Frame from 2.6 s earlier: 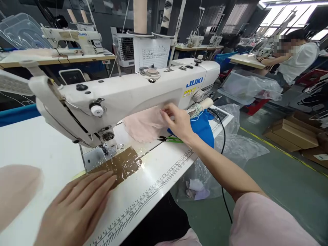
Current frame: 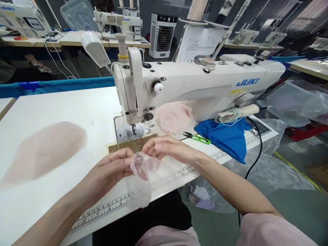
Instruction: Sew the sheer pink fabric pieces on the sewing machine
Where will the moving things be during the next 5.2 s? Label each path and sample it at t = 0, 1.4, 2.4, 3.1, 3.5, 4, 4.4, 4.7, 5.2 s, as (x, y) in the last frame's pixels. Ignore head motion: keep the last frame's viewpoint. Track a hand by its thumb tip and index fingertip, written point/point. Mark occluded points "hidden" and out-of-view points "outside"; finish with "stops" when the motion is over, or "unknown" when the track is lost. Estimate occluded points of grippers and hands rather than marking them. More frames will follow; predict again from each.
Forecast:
sheer pink fabric piece: (143, 175) (135, 169) (137, 167) (137, 166) (136, 169) (139, 169) (142, 161) stops
left hand: (134, 156)/(133, 169) (131, 150)/(134, 152) (130, 148)/(132, 150) (131, 148)/(130, 151) (132, 150)/(135, 148) (131, 146)/(130, 146) (133, 149)/(140, 144) (136, 150)/(140, 147) (136, 146)/(142, 141)
right hand: (150, 150)/(143, 155) (137, 148)/(137, 148) (138, 149)/(134, 146) (137, 146)/(135, 146) (140, 152)/(140, 155) (140, 141)/(139, 145) (139, 136)/(139, 139) (136, 141)/(132, 136) (140, 141)/(139, 137)

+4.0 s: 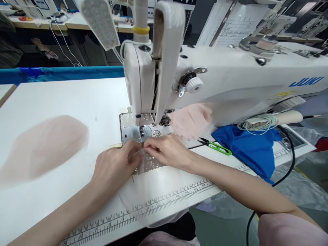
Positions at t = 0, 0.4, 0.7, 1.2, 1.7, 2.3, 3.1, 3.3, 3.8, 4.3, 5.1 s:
sheer pink fabric piece: (146, 180) (150, 171) (151, 170) (150, 169) (150, 166) (150, 164) (150, 160) (150, 159) (150, 154) (151, 144) (150, 155)
left hand: (138, 152)/(137, 150) (140, 156)/(148, 151) (143, 158)/(148, 154) (143, 152)/(151, 146) (146, 153)/(150, 139) (147, 152)/(148, 138) (147, 151)/(147, 136) (143, 153)/(144, 137) (138, 169)/(139, 171) (143, 148)/(140, 156) (143, 167)/(153, 158)
right hand: (148, 146)/(147, 150) (147, 140)/(146, 142) (143, 146)/(139, 138) (149, 147)/(147, 141) (150, 142)/(152, 138) (151, 140)/(150, 134) (151, 138)/(150, 133) (154, 140)/(154, 137) (170, 155)/(172, 160) (159, 141)/(155, 142) (159, 159)/(156, 164)

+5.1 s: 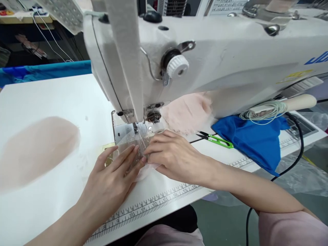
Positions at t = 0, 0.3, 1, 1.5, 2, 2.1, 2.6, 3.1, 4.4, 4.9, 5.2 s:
sheer pink fabric piece: (143, 154) (140, 151) (137, 141) (136, 140) (138, 134) (138, 137) (138, 142) (137, 136) (136, 133) stops
left hand: (136, 168)/(146, 158) (134, 166)/(144, 155) (130, 150)/(140, 138) (128, 150)/(135, 144) (136, 139)/(135, 149) (136, 143)/(135, 151) (130, 154)/(142, 147) (128, 145)/(140, 137) (127, 143)/(138, 136) (128, 141)/(136, 134) (128, 141)/(136, 134)
right hand: (152, 158)/(151, 163) (151, 157)/(149, 160) (146, 140)/(144, 144) (143, 141)/(140, 142) (141, 134)/(141, 134) (142, 138)/(140, 139) (145, 147)/(142, 151) (144, 139)/(141, 142) (146, 134)/(140, 137) stops

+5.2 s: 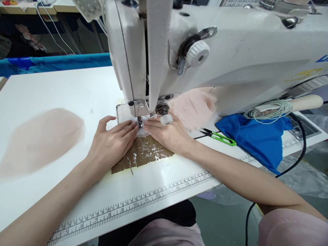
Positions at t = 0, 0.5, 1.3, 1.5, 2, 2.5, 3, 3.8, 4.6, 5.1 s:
sheer pink fabric piece: (141, 126) (137, 128) (142, 140) (145, 140) (145, 137) (145, 137) (145, 137) (145, 136) stops
left hand: (134, 133)/(142, 127) (134, 137)/(129, 136) (134, 137)/(143, 132) (140, 141)/(145, 134) (143, 147)/(145, 132) (143, 147)/(145, 132) (144, 150)/(146, 132) (137, 149)/(144, 136) stops
right hand: (151, 127)/(145, 129) (153, 130)/(143, 132) (155, 138)/(149, 144) (157, 135)/(150, 135) (148, 133)/(148, 128) (148, 134)/(146, 126) (148, 134)/(146, 127) (153, 140)/(152, 147) (154, 140)/(152, 146) (151, 140)/(148, 142)

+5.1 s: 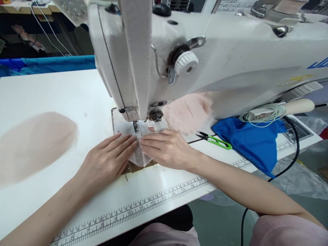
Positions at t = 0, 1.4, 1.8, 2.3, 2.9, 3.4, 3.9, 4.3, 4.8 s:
sheer pink fabric piece: (139, 139) (135, 131) (133, 126) (131, 122) (109, 151) (133, 164) (137, 171) (137, 181) (140, 180)
left hand: (131, 154)/(138, 141) (133, 155)/(139, 145) (131, 150)/(135, 137) (132, 142)/(134, 128) (141, 169)/(143, 162) (128, 145)/(121, 144) (130, 154)/(130, 155) (133, 153)/(139, 156) (131, 153)/(134, 152)
right hand: (145, 145)/(143, 147) (147, 144)/(139, 143) (148, 138)/(139, 138) (149, 135)/(140, 133) (141, 149)/(127, 145) (153, 149)/(150, 162) (139, 151)/(139, 154) (139, 152)/(137, 151) (140, 152)/(137, 152)

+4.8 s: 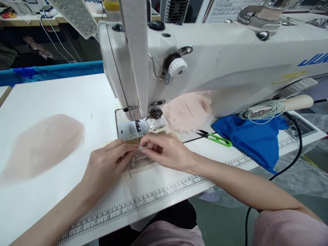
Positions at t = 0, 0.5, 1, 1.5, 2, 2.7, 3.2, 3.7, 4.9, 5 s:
sheer pink fabric piece: (143, 174) (143, 175) (150, 182) (151, 165) (147, 158) (147, 154) (147, 151) (146, 150) (144, 142) (144, 142)
left hand: (135, 149)/(138, 148) (135, 151)/(136, 151) (142, 156)/(143, 159) (136, 154)/(145, 149) (139, 149)/(143, 140) (140, 148)/(143, 137) (138, 146)/(144, 137) (139, 147)/(144, 137) (137, 152)/(144, 144) (136, 152)/(144, 144)
right hand: (143, 149)/(140, 149) (143, 150)/(141, 152) (150, 149)/(150, 156) (148, 135)/(145, 137) (144, 137)/(143, 131) (146, 134)/(145, 131) (146, 134)/(143, 129) (149, 158)/(153, 149) (153, 143)/(149, 148) (152, 143)/(148, 147)

